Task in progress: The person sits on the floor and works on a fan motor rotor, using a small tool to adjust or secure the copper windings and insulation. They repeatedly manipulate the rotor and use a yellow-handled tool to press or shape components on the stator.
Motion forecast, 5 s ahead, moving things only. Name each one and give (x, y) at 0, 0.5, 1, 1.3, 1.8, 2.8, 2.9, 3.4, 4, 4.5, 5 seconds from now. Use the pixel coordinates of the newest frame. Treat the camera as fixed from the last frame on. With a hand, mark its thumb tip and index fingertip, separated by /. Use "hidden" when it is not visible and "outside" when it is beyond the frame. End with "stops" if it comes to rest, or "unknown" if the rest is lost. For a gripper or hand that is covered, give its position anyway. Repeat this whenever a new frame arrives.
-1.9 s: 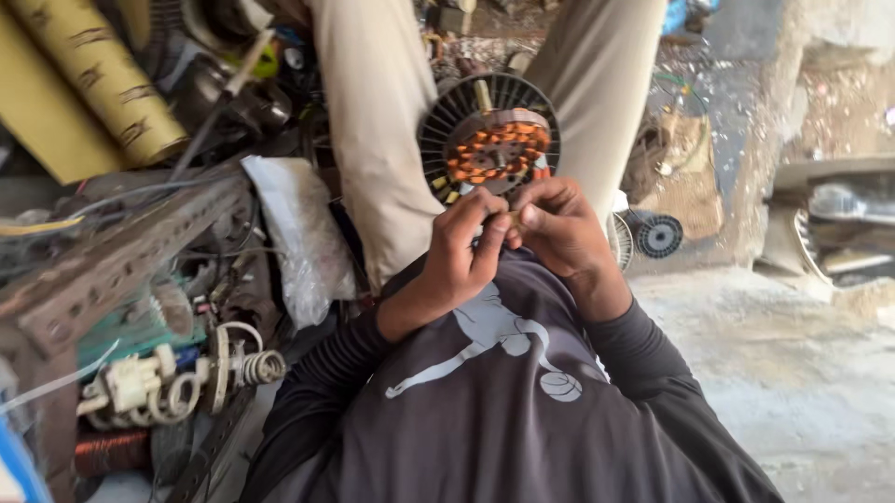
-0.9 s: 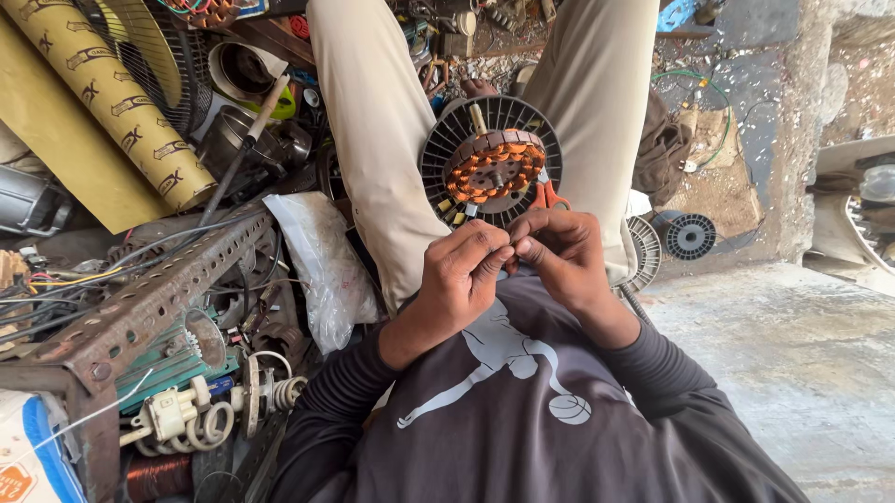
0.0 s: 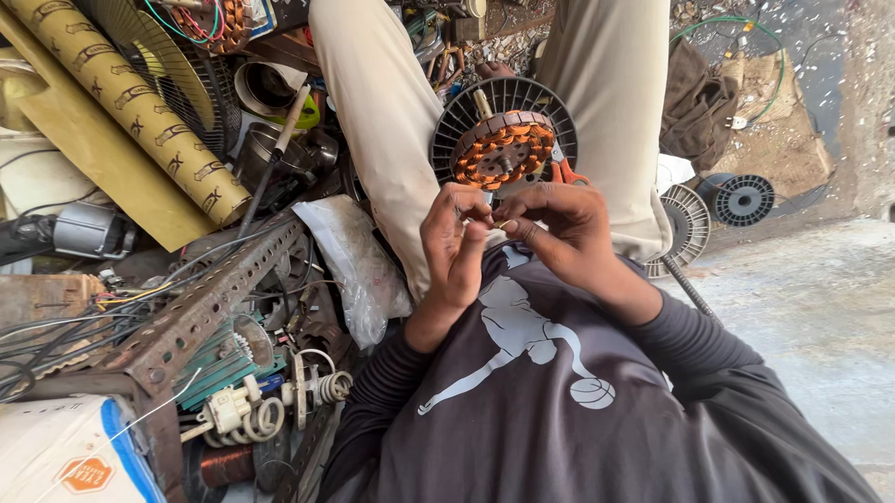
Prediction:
copper-wound fan stator with shaft: (503, 149) (503, 149) (503, 149) (503, 149) (503, 149) (503, 149) (503, 149) (503, 149) (503, 149) (503, 149) (500, 167)
small yellow insulation paper piece: (495, 224) (503, 216) (504, 217) (504, 221) (509, 223) (516, 201) (514, 207) (504, 226) (507, 219) (526, 189) (553, 154)
left hand: (480, 220)/(487, 210) (501, 209)/(498, 213) (497, 214)/(499, 221) (500, 217)/(496, 221) (506, 220)/(502, 222) (512, 211)/(510, 219) (516, 220)/(515, 226) (498, 239)/(491, 230) (495, 232)/(491, 220) (492, 209)/(449, 172) (496, 170)/(477, 144)
right hand: (508, 223)/(509, 217) (512, 217)/(507, 202) (517, 212)/(510, 210) (517, 218)/(514, 213) (516, 220)/(516, 219) (522, 203)/(532, 188) (526, 219)/(561, 201) (519, 228)/(520, 216) (524, 220)/(524, 208) (544, 179)/(539, 170) (562, 144)/(563, 123)

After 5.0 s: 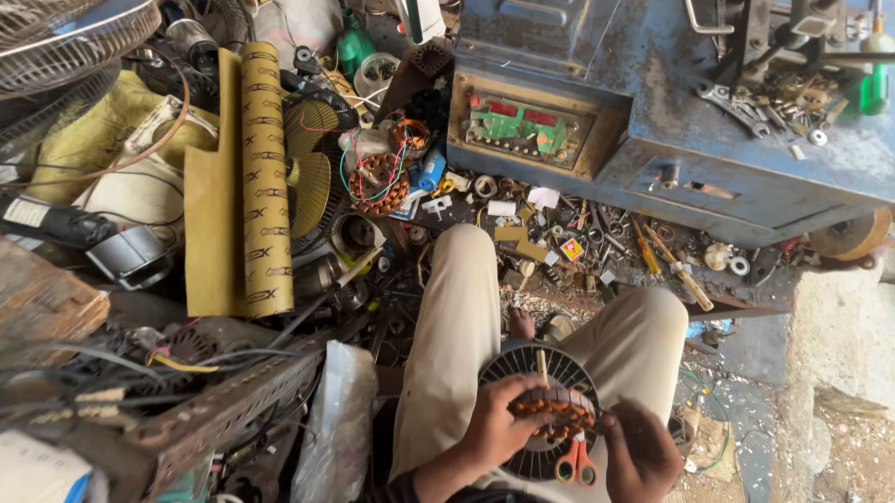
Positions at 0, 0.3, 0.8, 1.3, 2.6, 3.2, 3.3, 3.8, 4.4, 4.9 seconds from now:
copper-wound fan stator with shaft: (552, 409) (551, 416) (552, 422) (545, 438) (549, 427) (569, 414) (571, 411) (576, 409) (575, 406) (552, 412)
small yellow insulation paper piece: (598, 422) (584, 411) (585, 408) (577, 418) (587, 422) (613, 428) (614, 425) (601, 415) hidden hidden
left hand: (555, 417)/(550, 386) (556, 423)/(549, 392) (558, 430)/(546, 404) (551, 448)/(542, 420) (557, 431)/(545, 404) (581, 435)/(563, 389) (579, 432)/(560, 390) (572, 420)/(576, 411) (569, 420)/(571, 411) (583, 486)/(568, 439)
right hand: (610, 419)/(617, 403) (597, 418)/(599, 409) (594, 416)/(596, 408) (586, 422)/(586, 417) (595, 436)/(599, 426) (622, 433)/(629, 434) (621, 427)/(630, 429) (602, 417)/(610, 419) (607, 418)/(604, 420) (592, 457)/(596, 455)

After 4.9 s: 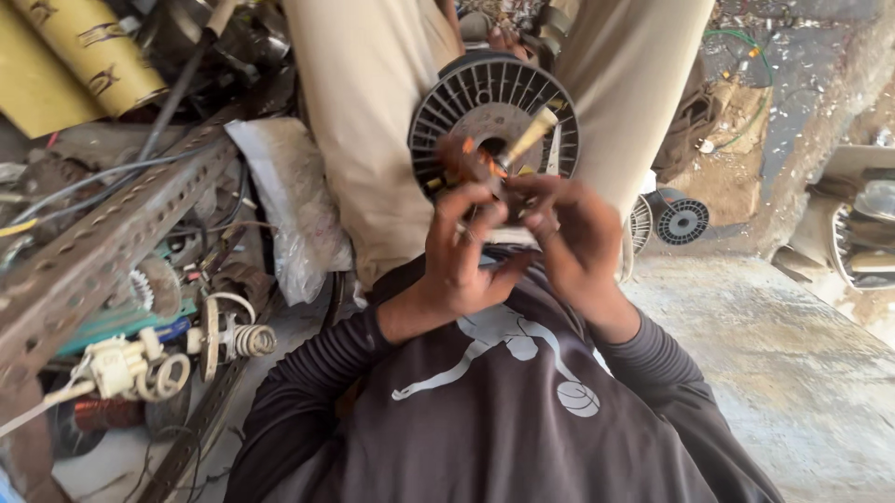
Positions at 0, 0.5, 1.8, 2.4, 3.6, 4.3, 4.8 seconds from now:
copper-wound fan stator with shaft: (482, 173) (494, 190) (510, 159) (513, 172) (525, 187) (525, 157) (530, 152)
yellow-handled screwdriver: outside outside outside outside (751, 22) (672, 143) (628, 154)
left hand: (528, 243)/(496, 202) (498, 237)/(474, 217) (502, 178)/(504, 166) (488, 185)/(502, 172) (539, 199)/(526, 144) (531, 172)/(508, 117) (536, 164)/(522, 101)
right hand: (533, 212)/(537, 209) (539, 190)/(550, 186) (548, 194)/(549, 181) (559, 177)/(571, 151) (766, 51)/(755, 36) (699, 144)/(712, 142) (638, 171)/(659, 159)

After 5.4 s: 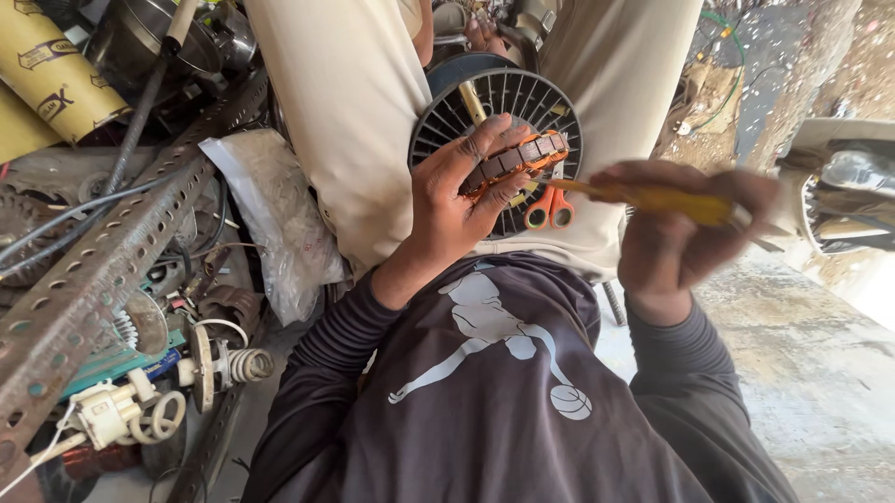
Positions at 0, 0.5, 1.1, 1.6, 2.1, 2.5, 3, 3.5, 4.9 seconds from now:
copper-wound fan stator with shaft: (513, 163) (512, 169) (504, 175) (507, 171) (502, 172) (515, 169) (519, 167) (514, 164) (525, 149)
yellow-handled screwdriver: (646, 200) (586, 188) (576, 164) (567, 186) (576, 168) (586, 202) (572, 206) (661, 143) (563, 138)
left hand: (525, 173)/(506, 112) (531, 180)/(511, 120) (530, 183)/(507, 120) (529, 180)/(508, 120) (525, 178)/(506, 129) (528, 184)/(510, 131) (526, 181)/(510, 126) (528, 182)/(500, 135) (505, 182)/(515, 163)
right hand: (681, 205)/(685, 165) (603, 199)/(645, 156) (567, 155)/(597, 126) (568, 186)/(598, 159) (574, 168)/(606, 142) (596, 204)/(624, 183) (554, 200)/(574, 190) (670, 151)/(706, 146) (555, 140)/(558, 135)

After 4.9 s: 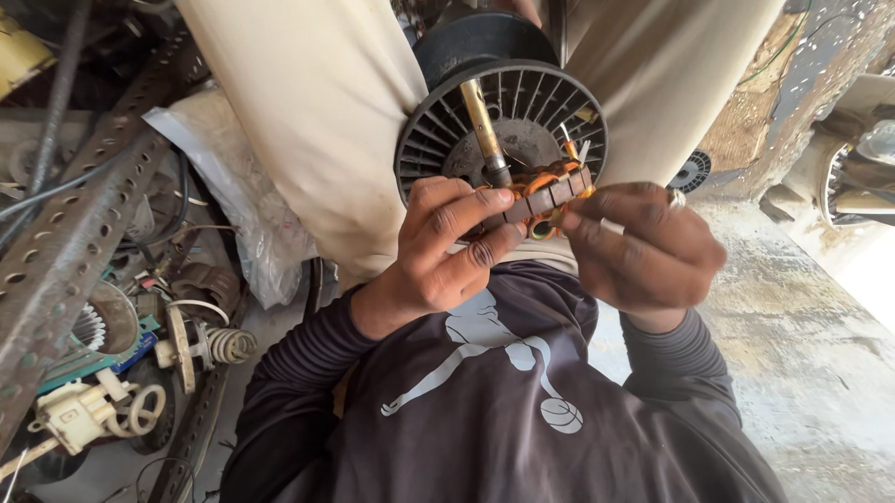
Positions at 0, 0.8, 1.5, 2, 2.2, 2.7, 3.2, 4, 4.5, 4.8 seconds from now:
copper-wound fan stator with shaft: (531, 200) (529, 196) (522, 201) (516, 207) (516, 211) (518, 219) (468, 257) (533, 237) (532, 225) (534, 215)
small yellow insulation paper piece: (548, 225) (538, 220) (524, 220) (516, 229) (518, 242) hidden hidden hidden hidden hidden
left hand: (504, 233)/(518, 222) (521, 238)/(525, 225) (514, 236)/(524, 223) (513, 241)/(526, 227) (518, 247)/(525, 231) (500, 246)/(517, 239) (507, 307)/(434, 287) (538, 245)/(533, 250) (535, 243)/(531, 244) (527, 229)/(533, 231)
right hand: (569, 202)/(574, 204) (540, 226)/(556, 225) (535, 210)/(532, 218) (533, 219)/(523, 221) (540, 226)/(529, 227) (556, 237)/(546, 237) (520, 320)/(531, 325) (555, 241)/(548, 235) (547, 230)/(568, 236) (550, 225)/(568, 234)

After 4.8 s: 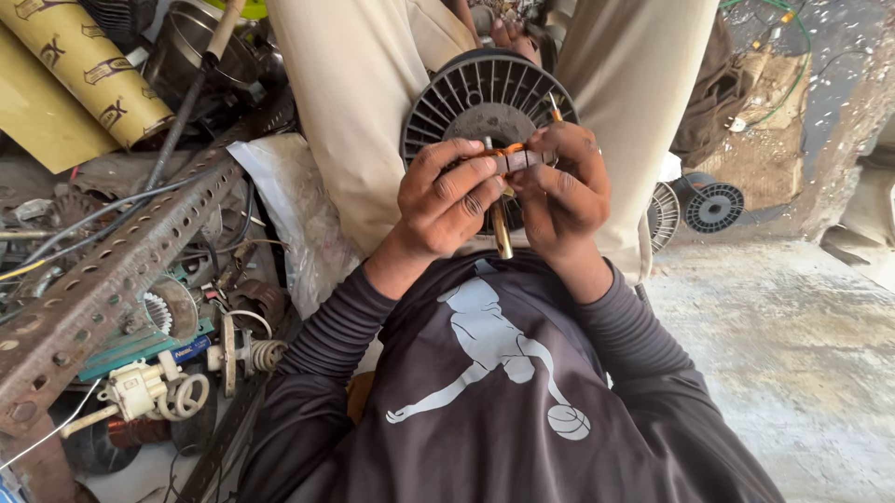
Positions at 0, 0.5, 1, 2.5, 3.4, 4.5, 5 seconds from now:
copper-wound fan stator with shaft: (501, 165) (503, 135) (496, 146) (510, 158) (521, 145) (512, 151) (505, 148)
left hand: (498, 180)/(499, 176) (497, 150)/(490, 141) (491, 158)/(489, 155) (527, 199)/(497, 108) (516, 162)/(531, 100) (501, 174)/(509, 136) (503, 168)/(497, 145)
right hand: (516, 175)/(529, 176) (541, 192)/(545, 175) (529, 196)/(529, 187) (549, 167)/(556, 170) (544, 167)/(549, 170) (528, 179)/(534, 169) (519, 173)/(525, 161)

